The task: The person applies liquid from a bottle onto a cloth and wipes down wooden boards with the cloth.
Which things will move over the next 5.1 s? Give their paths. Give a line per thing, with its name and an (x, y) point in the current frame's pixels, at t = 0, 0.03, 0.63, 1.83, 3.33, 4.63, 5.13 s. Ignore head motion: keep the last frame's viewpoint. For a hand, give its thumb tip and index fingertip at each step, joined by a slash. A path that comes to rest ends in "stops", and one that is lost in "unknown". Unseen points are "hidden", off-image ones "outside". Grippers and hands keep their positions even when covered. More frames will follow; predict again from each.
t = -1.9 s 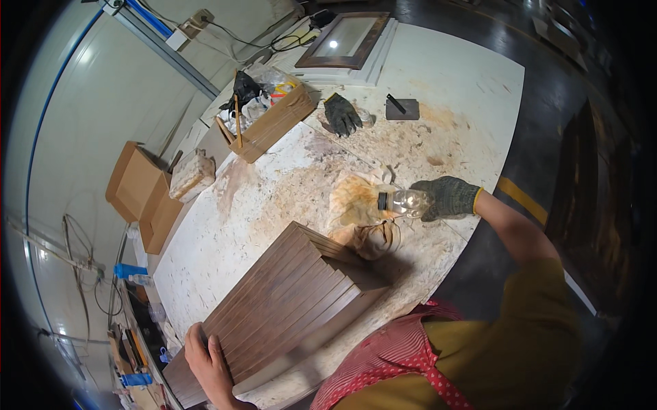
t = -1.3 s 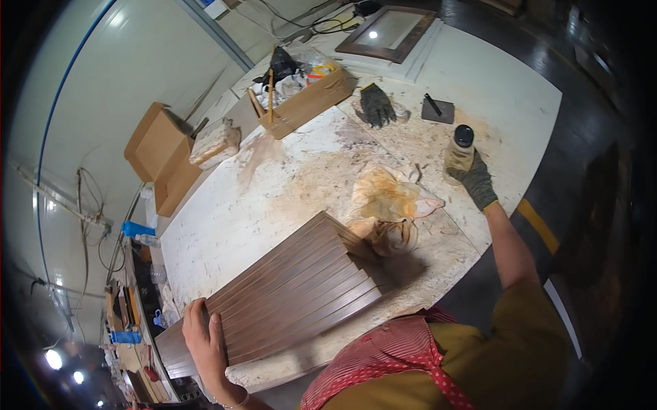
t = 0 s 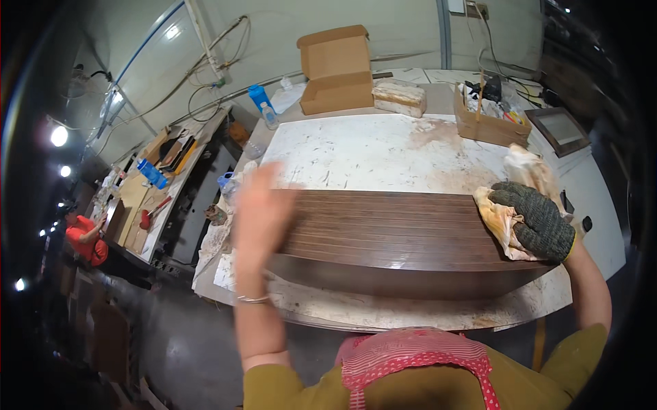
stained white cloth: (510, 208) (510, 208) (264, 218) (267, 210) (358, 189) (474, 209) (308, 219)
stack of dark brown wooden boards: (385, 234) (385, 234) (394, 245) (382, 246) (354, 240) (384, 243) (383, 255)
left hand: (296, 194)/(283, 177) (255, 184)/(242, 169) (245, 211)/(268, 207) (255, 217)/(268, 206) (275, 203)/(289, 194) (262, 226)/(272, 219) (262, 222)/(273, 210)
right hand: (512, 227)/(497, 197) (514, 227)/(500, 196) (246, 256)/(232, 239) (234, 219)/(230, 187) (334, 188)/(326, 172) (436, 223)/(444, 186) (282, 219)/(280, 196)

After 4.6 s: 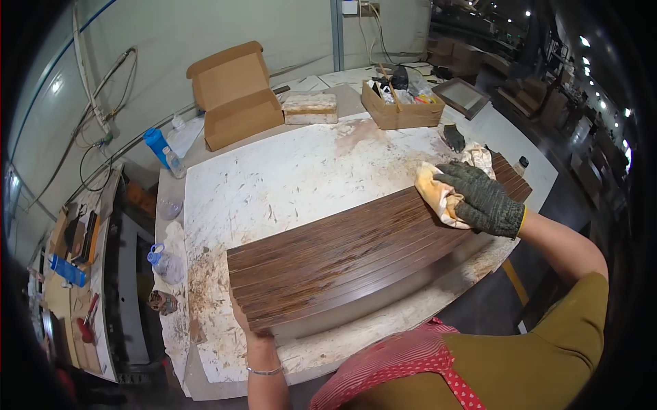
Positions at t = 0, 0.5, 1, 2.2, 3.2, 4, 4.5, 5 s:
stained white cloth: (447, 187) (281, 266) (239, 283) (454, 194) (421, 212) (319, 275) (260, 304) (292, 345)
stack of dark brown wooden boards: (370, 251) (377, 264) (369, 267) hidden hidden (392, 242) (375, 250) (358, 251)
left hand: (237, 290)/(242, 277) (241, 286)/(243, 266) (244, 280)/(252, 260) unknown
right hand: (451, 207)/(439, 175) (299, 272)/(276, 246) (261, 288)/(234, 260) (477, 218)/(457, 202) (445, 276)/(418, 252) (389, 221)/(385, 194) (391, 226)/(395, 202) (397, 222)/(395, 196)

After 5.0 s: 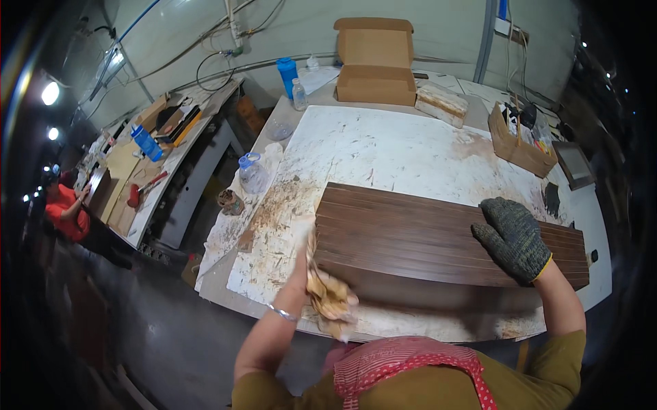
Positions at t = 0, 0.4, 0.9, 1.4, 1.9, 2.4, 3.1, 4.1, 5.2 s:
stained white cloth: (328, 292) (329, 283) (330, 267) (314, 250) (335, 246) (312, 263) (335, 220) (321, 277) (286, 257)
stack of dark brown wooden boards: (436, 241) (430, 246) (405, 236) (407, 259) (411, 249) (397, 256) (410, 256) (402, 255) (403, 267)
left hand: (318, 226)/(343, 231) (329, 238)/(347, 233) (313, 244)/(321, 240) (308, 277)/(306, 262) (338, 285)/(333, 278) (313, 261)/(315, 247) (343, 228)/(352, 209) (331, 290)/(332, 280) (286, 254)/(291, 247)
right hand: (480, 233)/(489, 211) (478, 236)/(484, 209) (427, 219)/(435, 188) (430, 218)/(451, 193) (418, 220)/(437, 198) (420, 219)/(438, 197) (431, 219)/(449, 193) (422, 219)/(444, 197) (433, 218)/(454, 200)

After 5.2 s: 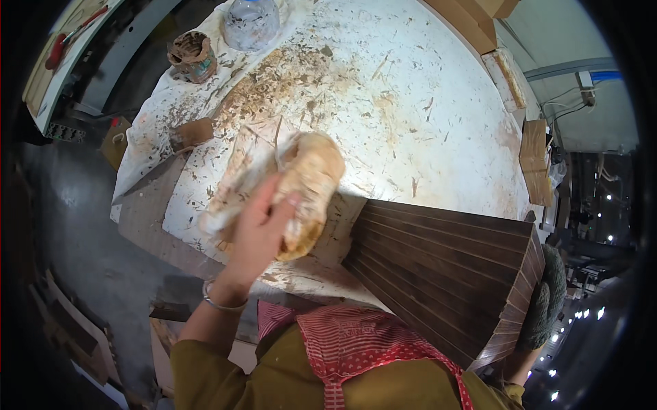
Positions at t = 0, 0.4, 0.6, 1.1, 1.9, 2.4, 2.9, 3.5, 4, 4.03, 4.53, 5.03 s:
stained white cloth: (287, 195) (360, 199) (422, 136) hidden hidden hidden hidden (522, 180) (518, 188) (518, 188) (514, 197) (510, 208)
stack of dark brown wooden boards: (462, 282) (482, 293) (536, 309) (525, 312) (525, 313) (524, 319) (527, 312) (530, 312) (530, 313) (530, 312) stops
left hand: (296, 195)/(296, 174) (357, 239)/(356, 207) (421, 151)/(406, 97) (525, 215)/(520, 167) (521, 213)/(514, 165) (516, 211)/(507, 159) (510, 219)/(498, 156) (512, 236)/(500, 166) (508, 246)/(495, 169) (507, 249)/(494, 171) (503, 266)/(489, 181) (486, 288)/(473, 194)
right hand: (543, 286)/(543, 252) (517, 278)/(528, 247) (515, 273)/(523, 244) (509, 249)/(504, 230) (507, 248)/(503, 230) (502, 269)/(505, 238) (506, 259)/(509, 234) (504, 258)/(509, 237) (507, 256)/(510, 234) (506, 257)/(510, 235) (508, 252)/(511, 229) (506, 262)/(510, 237)

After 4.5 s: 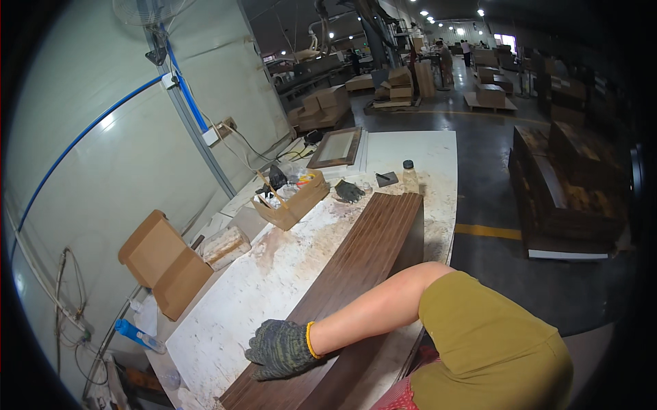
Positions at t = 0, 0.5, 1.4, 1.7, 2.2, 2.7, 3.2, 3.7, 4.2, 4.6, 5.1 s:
stained white cloth: (215, 408) outside (301, 275) (327, 260) (317, 253) (332, 214) (370, 197) (384, 227) (402, 202) (401, 220) (400, 204)
stack of dark brown wooden boards: (349, 279) (343, 289) (367, 280) (367, 280) (367, 280) (343, 283) (370, 268) (384, 314) (392, 299) (391, 306) (397, 296)
left hand: outside/(220, 406) outside (291, 254)/(291, 253) (323, 230)/(325, 234) (328, 265)/(306, 248) (325, 281)/(304, 286) (359, 298)/(347, 267) (382, 310)/(356, 293) (378, 304)/(361, 288) stops
right hand: (262, 377)/(264, 356) (265, 380)/(267, 358) (338, 261)/(348, 255) (345, 235)/(326, 217) (334, 233)/(323, 227) (348, 209)/(338, 206) (378, 193)/(377, 187) (406, 256)/(383, 250) (410, 231)/(404, 228) (403, 237)/(396, 233) (416, 215)/(413, 217)

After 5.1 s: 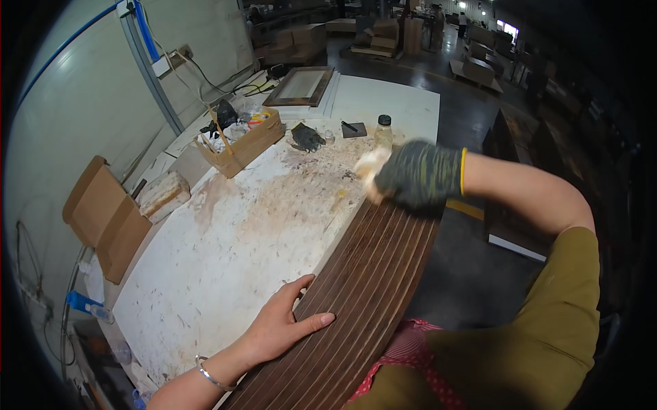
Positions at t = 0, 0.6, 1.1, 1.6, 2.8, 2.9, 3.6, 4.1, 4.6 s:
stained white cloth: (372, 170) (373, 184) (384, 151) (374, 160) (352, 161) stops
stack of dark brown wooden boards: (354, 302) (342, 315) (352, 296) (374, 258) (319, 257) (316, 260) (319, 312) (339, 264) (328, 260)
left hand: (331, 319)/(308, 280) (332, 319)/(308, 280) (331, 319)/(309, 282) (319, 340)/(294, 288) (272, 320)/(242, 265) (270, 313)/(243, 261) (303, 319)/(275, 270) (305, 337)/(273, 284) (287, 338)/(237, 284)
right hand: (394, 196)/(389, 197) (386, 218)/(365, 206) (403, 184)/(388, 170) (375, 138)/(378, 117) (365, 180)/(357, 157) (372, 186)/(364, 161) (387, 178)/(376, 164) (386, 184)/(369, 177) (377, 205)/(363, 188)

